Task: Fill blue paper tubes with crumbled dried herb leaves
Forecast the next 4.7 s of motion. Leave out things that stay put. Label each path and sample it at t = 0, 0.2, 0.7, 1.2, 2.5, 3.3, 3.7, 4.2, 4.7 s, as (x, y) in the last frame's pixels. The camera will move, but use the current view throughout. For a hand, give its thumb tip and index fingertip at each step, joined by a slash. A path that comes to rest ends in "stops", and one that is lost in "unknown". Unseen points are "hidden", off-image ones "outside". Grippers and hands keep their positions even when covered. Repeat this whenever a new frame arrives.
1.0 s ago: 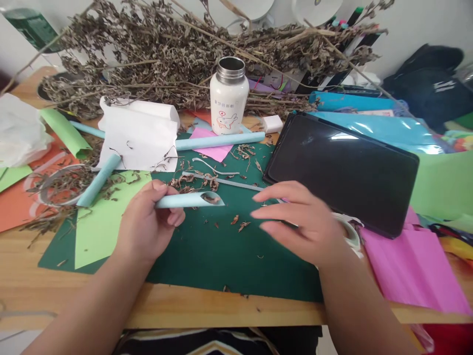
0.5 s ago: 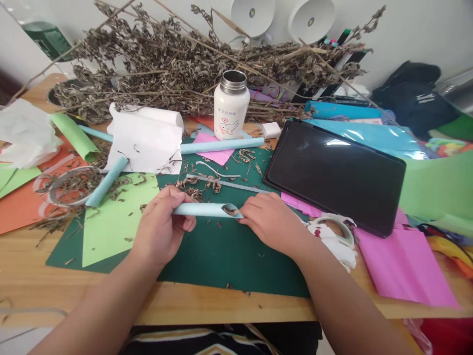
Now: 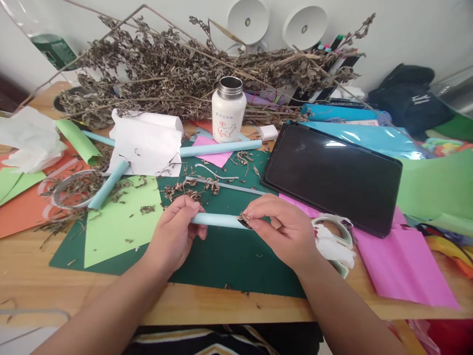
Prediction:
short light blue paper tube with slanted tip: (220, 221) (220, 222) (215, 217) (217, 222) (203, 202) (220, 222) (214, 219) (217, 226) (208, 221)
left hand: (199, 204)/(196, 214) (199, 204)/(196, 215) (196, 205)/(192, 215) (196, 206)/(191, 218) (180, 196)/(174, 204) (200, 204)/(197, 213) (194, 202)/(191, 212) (193, 208)/(190, 221) (181, 200)/(177, 213)
right hand: (251, 219)/(248, 223) (256, 221)/(251, 228) (252, 241)/(234, 219) (262, 246)/(239, 227) (280, 219)/(282, 226) (251, 232)/(243, 232) (248, 260)/(231, 227) (246, 262)/(237, 242) (259, 244)/(236, 227)

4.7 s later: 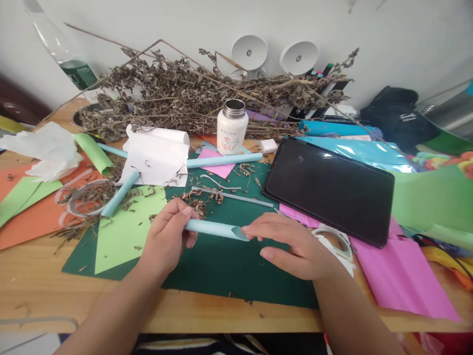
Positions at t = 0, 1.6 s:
short light blue paper tube with slanted tip: (215, 229) (231, 254)
left hand: (190, 209)/(186, 221) (220, 283)/(223, 263)
right hand: (263, 251)/(242, 235) (268, 205)/(259, 203)

